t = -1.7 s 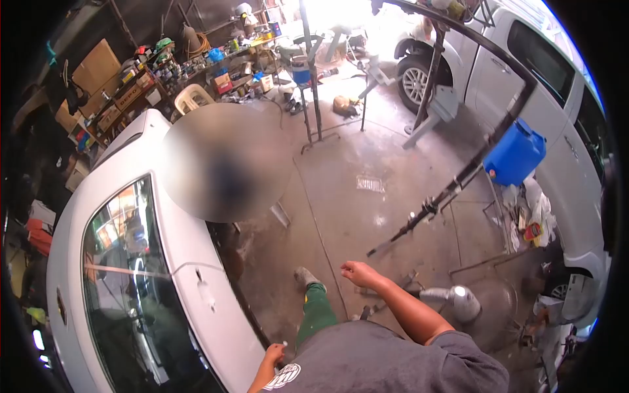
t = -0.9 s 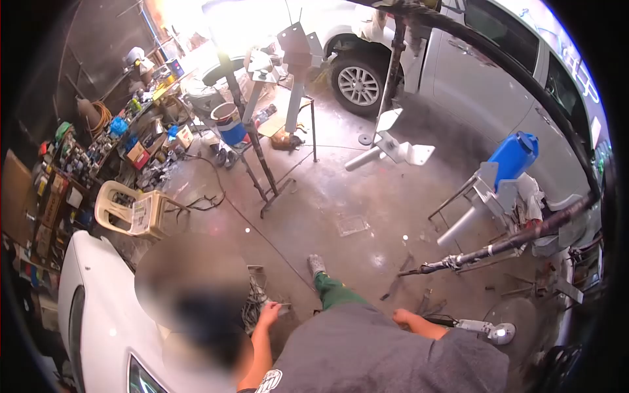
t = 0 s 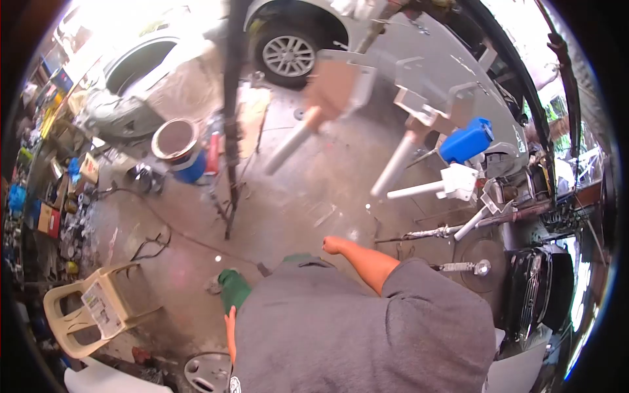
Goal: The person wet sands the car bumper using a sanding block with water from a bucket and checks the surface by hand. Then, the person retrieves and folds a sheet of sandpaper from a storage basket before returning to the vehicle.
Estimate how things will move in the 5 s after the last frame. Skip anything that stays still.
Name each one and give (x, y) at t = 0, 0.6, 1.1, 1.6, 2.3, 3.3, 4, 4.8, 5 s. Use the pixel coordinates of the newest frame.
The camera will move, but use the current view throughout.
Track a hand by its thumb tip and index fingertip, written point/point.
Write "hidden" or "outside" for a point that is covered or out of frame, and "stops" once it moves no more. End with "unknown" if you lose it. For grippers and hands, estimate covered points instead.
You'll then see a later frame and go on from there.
left hand: (234, 305)/(231, 305) (181, 323)/(186, 323) (106, 283)/(117, 287) (73, 252)/(84, 260) (46, 296)/(51, 301) (59, 351)/(61, 351) unknown
right hand: (322, 249)/(323, 246) (183, 237)/(188, 236) (123, 195)/(128, 194) (82, 184)/(87, 183) (53, 211)/(54, 213) (37, 309)/(38, 306) (45, 315)/(47, 312) (38, 320)/(38, 318) unknown

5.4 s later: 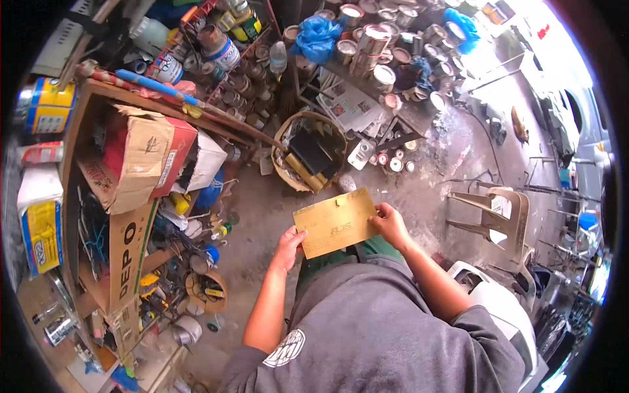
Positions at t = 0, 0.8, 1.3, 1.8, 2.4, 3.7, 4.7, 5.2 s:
sandpaper sheet, black with tan back: (336, 223) (326, 245) (345, 274) (365, 282) (367, 283) (550, 216) (572, 161) (573, 201)
left hand: (303, 230)/(308, 226) (320, 246)/(321, 238) (331, 265)/(340, 255) (353, 259)/(358, 252) (352, 255)/(355, 252) (555, 195)/(553, 196) (576, 150)/(575, 150) (574, 196)/(572, 197)
right hand: (371, 218)/(372, 209) (336, 274)/(340, 253) (368, 268)/(371, 240) (385, 264)/(388, 256) (399, 276)/(389, 263) (553, 225)/(543, 229) (569, 170)/(566, 168) (571, 209)/(570, 206)

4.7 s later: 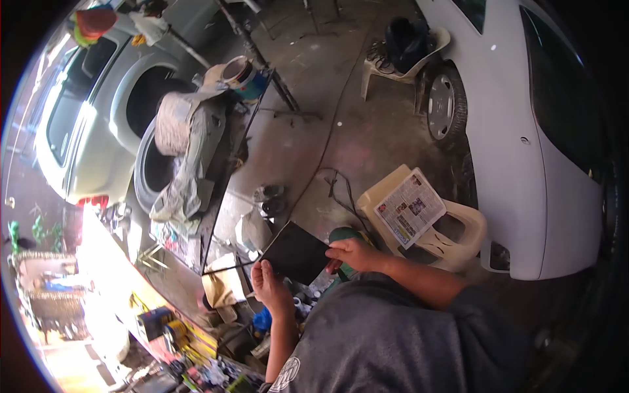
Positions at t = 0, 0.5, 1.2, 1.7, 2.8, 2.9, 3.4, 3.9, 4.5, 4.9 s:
sandpaper sheet, black with tan back: (297, 253) (313, 102) (327, 11) outside outside outside outside outside outside outside
left hand: (264, 261)/(268, 261) (308, 113)/(311, 112) (320, 16)/(324, 17) outside outside outside outside outside outside outside
right hand: (328, 252)/(328, 260) (338, 106)/(335, 113) (341, 13)/(339, 17) outside outside outside outside outside outside outside

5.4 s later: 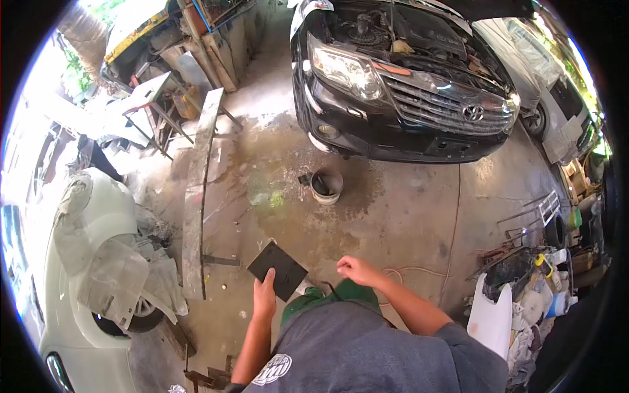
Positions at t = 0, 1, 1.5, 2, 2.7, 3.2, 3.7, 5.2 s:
sandpaper sheet, black with tan back: (277, 270) (301, 197) (297, 191) (295, 186) (295, 187) (294, 194) (301, 191) (309, 182)
black sanding block: hidden (320, 179) (326, 180) (297, 184) (294, 186) (294, 193) (301, 191) hidden
left hand: (271, 269)/(272, 264) (297, 194)/(298, 197) (291, 189)/(296, 192) (291, 186)/(297, 186) (290, 185)/(293, 186) (293, 188)/(294, 195) (300, 185)/(303, 192) (305, 176)/(313, 181)
right hand: (339, 270)/(339, 267) (318, 183)/(323, 177) (323, 182)/(327, 182) (297, 189)/(299, 179) (299, 187)/(304, 183) (302, 188)/(302, 187) (323, 190)/(323, 190) (346, 156)/(343, 159)

